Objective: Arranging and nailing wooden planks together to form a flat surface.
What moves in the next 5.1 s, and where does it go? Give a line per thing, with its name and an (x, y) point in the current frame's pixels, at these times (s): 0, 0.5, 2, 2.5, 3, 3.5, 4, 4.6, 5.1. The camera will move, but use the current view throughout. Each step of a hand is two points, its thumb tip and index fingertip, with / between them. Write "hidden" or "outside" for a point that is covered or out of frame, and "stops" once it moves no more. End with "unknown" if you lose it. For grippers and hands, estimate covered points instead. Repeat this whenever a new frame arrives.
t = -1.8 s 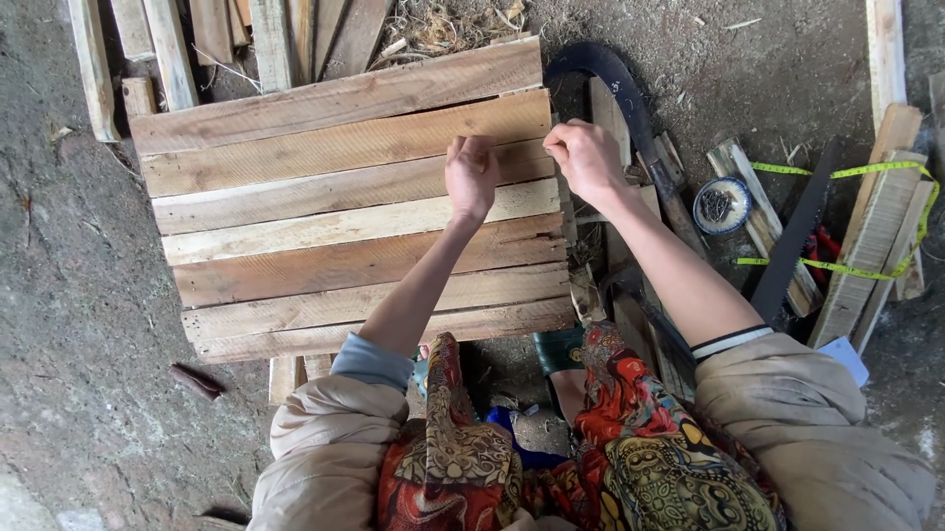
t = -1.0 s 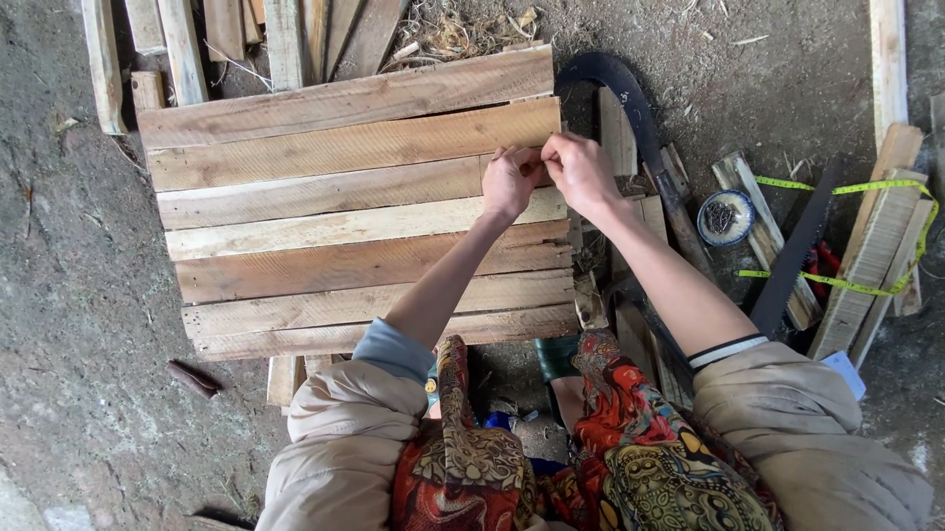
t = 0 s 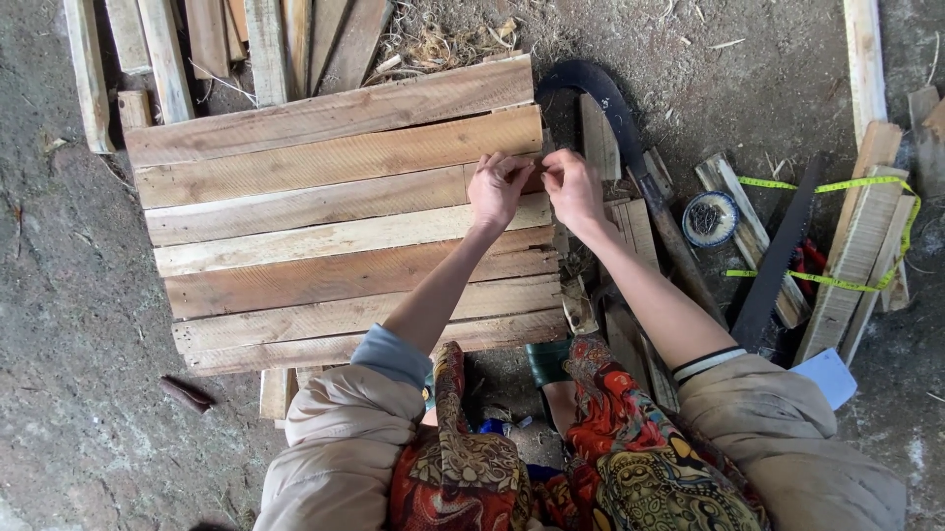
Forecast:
claw hammer with black handle: (638, 322) (638, 322) (638, 322) (658, 340) (671, 310) (581, 248) (578, 245) (584, 245) (588, 249)
left hand: (533, 171)/(531, 166) (535, 172)/(532, 168) (534, 174)/(538, 169) (536, 177)/(536, 172) (536, 177)/(535, 173) (532, 180)/(531, 174) (532, 182)/(528, 179) (529, 181)/(530, 177) (530, 215)/(525, 176)
right hand: (544, 175)/(542, 164) (584, 176)/(577, 173) (684, 301)/(680, 299) (617, 319)/(642, 309) (647, 286)/(647, 289) (550, 204)/(551, 178) (544, 204)/(550, 165) (551, 204)/(556, 177) (558, 206)/(563, 175)

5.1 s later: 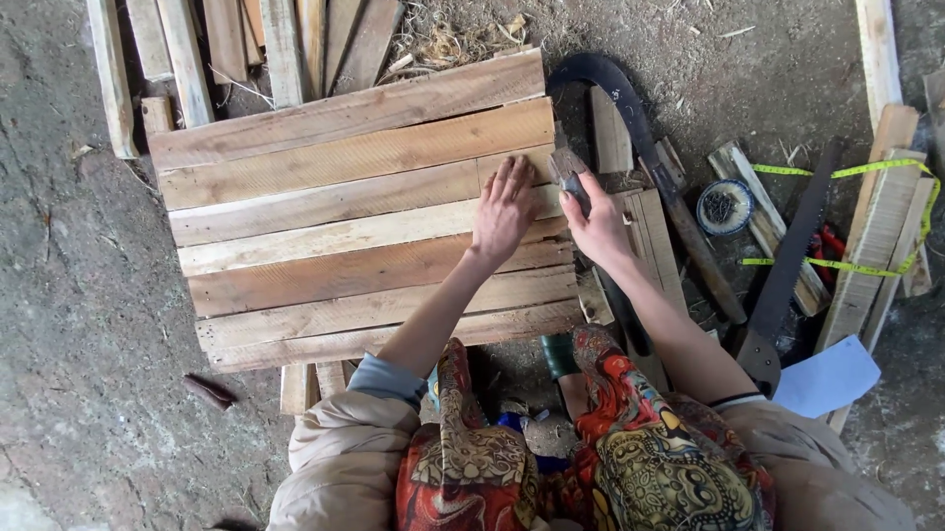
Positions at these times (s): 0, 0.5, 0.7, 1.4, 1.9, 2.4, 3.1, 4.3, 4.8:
claw hammer with black handle: (596, 233) (594, 218) (597, 217) (590, 220) (579, 229) (551, 231) (591, 214) (601, 217) (582, 222)
left hand: (538, 205)/(532, 166) (530, 200)/(533, 166) (529, 202)/(534, 166) (524, 205)/(533, 166) (525, 206)/(529, 172) (517, 217)/(517, 195) (522, 208)/(529, 166) stops
right hand: (565, 193)/(570, 163) (558, 184)/(560, 170) (563, 182)/(563, 173) (552, 186)/(553, 157) (543, 205)/(546, 161) (517, 207)/(515, 164) (546, 180)/(554, 141) (551, 185)/(557, 166) (544, 180)/(548, 140)

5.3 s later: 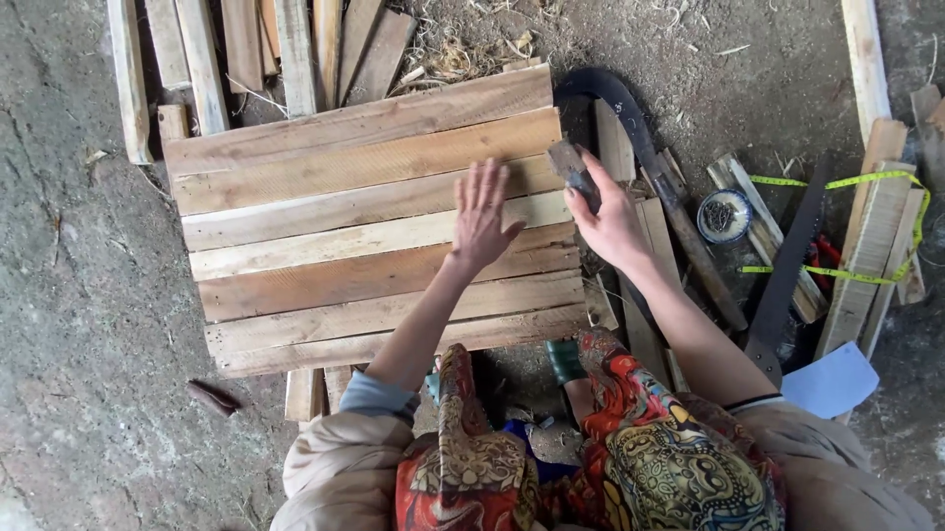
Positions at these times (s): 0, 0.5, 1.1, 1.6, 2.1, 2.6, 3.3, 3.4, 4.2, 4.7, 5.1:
claw hammer with black handle: (602, 221) (589, 218) (599, 207) (563, 244) (558, 262) (692, 300) (677, 288) stops
panel of wooden planks: (378, 224) (378, 224) (378, 224) (378, 224) (378, 224) (378, 224) (378, 224) (378, 224) (378, 224) (378, 224) (360, 250)
left hand: (523, 223)/(507, 167) (519, 235)/(489, 170) (520, 236)/(489, 173) (516, 235)/(486, 169) (504, 244)/(486, 172) (520, 238)/(489, 173) (519, 239)/(490, 174) (520, 239)/(491, 175) (512, 239)/(488, 178) (370, 319)/(336, 303) (345, 339)/(343, 348)
right hand: (566, 188)/(570, 151) (557, 184)/(558, 150) (560, 181)/(562, 142) (528, 212)/(520, 177) (519, 233)/(510, 197) (665, 267)/(679, 234) (554, 169)/(560, 159) (554, 167)/(560, 159) (549, 161)/(553, 158) (603, 208)/(606, 197) (564, 250)/(568, 240)

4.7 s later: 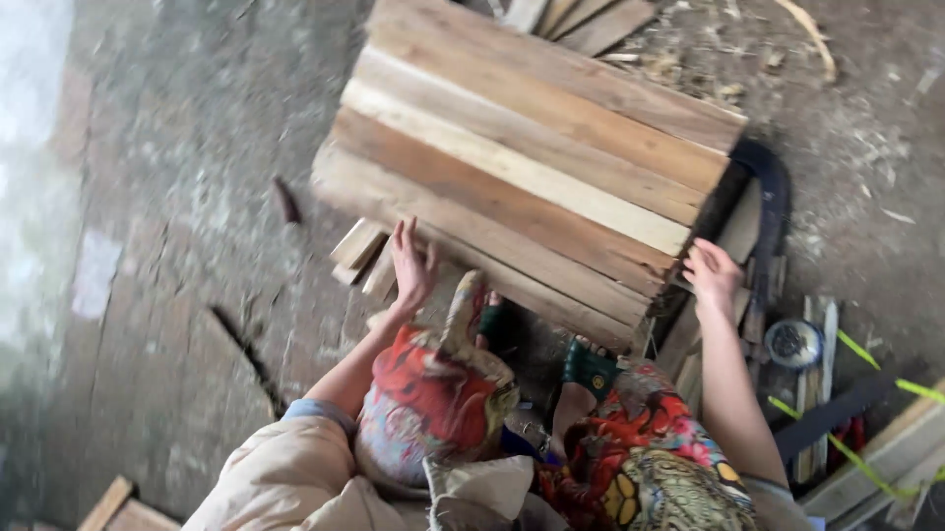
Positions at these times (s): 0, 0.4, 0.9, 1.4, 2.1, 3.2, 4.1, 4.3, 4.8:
claw hammer with black handle: (721, 351) (721, 351) (721, 351) (721, 351) (721, 351) (723, 357) (699, 220) (690, 221) (692, 221)
panel of wooden planks: (524, 170) (465, 180) (442, 192) (449, 190) (474, 171) (499, 155) (485, 147) stops
left hand: (438, 246)/(417, 218) (397, 258)/(390, 266) (403, 260)/(402, 264) (400, 253)/(405, 256) (406, 240)/(412, 243) (420, 234)/(423, 237) (414, 244)/(420, 247) stops
right hand: (690, 247)/(696, 239) (633, 270)/(638, 264) (592, 281)/(586, 286) (595, 302)/(593, 301) (604, 301)/(608, 307) (711, 321)/(729, 326) (677, 174)/(677, 179) (670, 181)/(672, 184) (665, 179)/(667, 185)

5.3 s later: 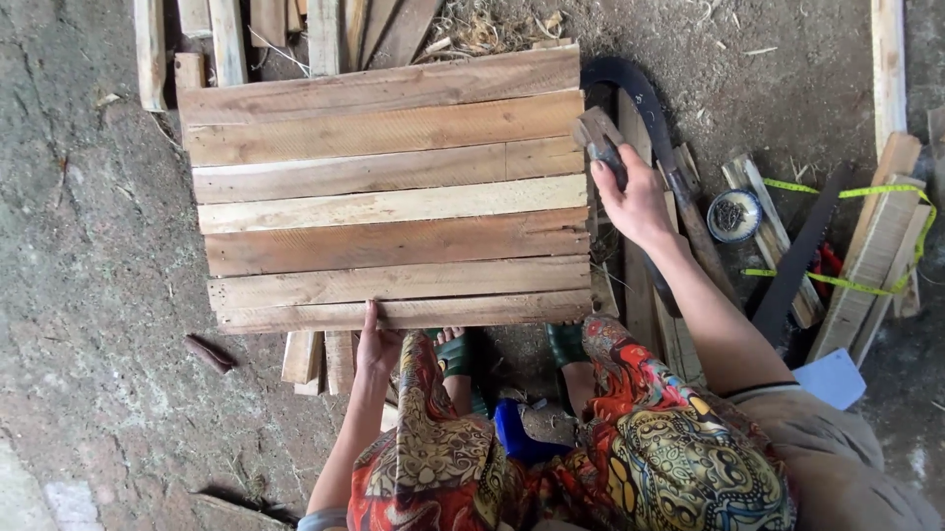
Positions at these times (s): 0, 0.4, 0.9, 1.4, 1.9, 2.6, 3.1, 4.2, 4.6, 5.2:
claw hammer with black handle: (629, 199) (631, 197) (641, 198) (626, 204) (583, 220) (584, 222) (594, 226) (618, 215) (620, 212) (711, 290)
right hand: (589, 165)/(597, 169) (597, 159)/(599, 165) (610, 155)/(617, 162) (593, 171)/(595, 173) (549, 190)/(555, 182) (553, 185)/(559, 182) (563, 192)/(571, 181) (583, 182)/(592, 173) (585, 177)/(595, 173) (668, 258)/(682, 250)

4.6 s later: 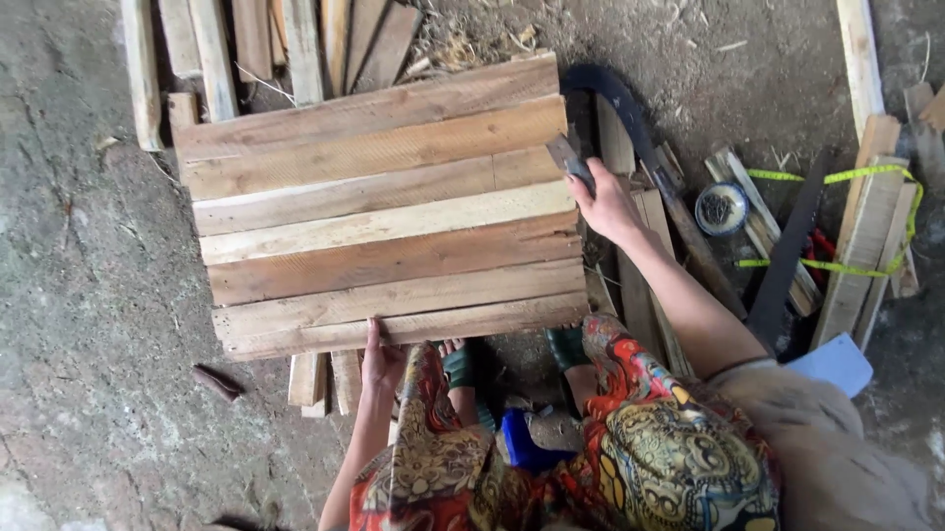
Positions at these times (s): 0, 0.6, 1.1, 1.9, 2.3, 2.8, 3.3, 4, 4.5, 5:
claw hammer with black handle: (602, 209) (701, 280) (680, 261) (680, 261) hidden hidden hidden hidden hidden hidden
left hand: (368, 319)/(377, 318) (359, 323)/(369, 322) (347, 330)/(360, 327) (349, 326)/(359, 325) (347, 330)/(358, 328) (351, 327)/(360, 330) (392, 268)/(382, 247) (448, 293)/(405, 247) stops
right hand: (566, 178)/(576, 174) (657, 251)/(670, 243) (561, 164)/(567, 156) (573, 157)/(572, 143) (565, 98)/(568, 88) (551, 72)/(549, 80) (555, 89)/(556, 95) (547, 99)/(548, 107) (540, 114)/(557, 78) (510, 140)/(523, 91)

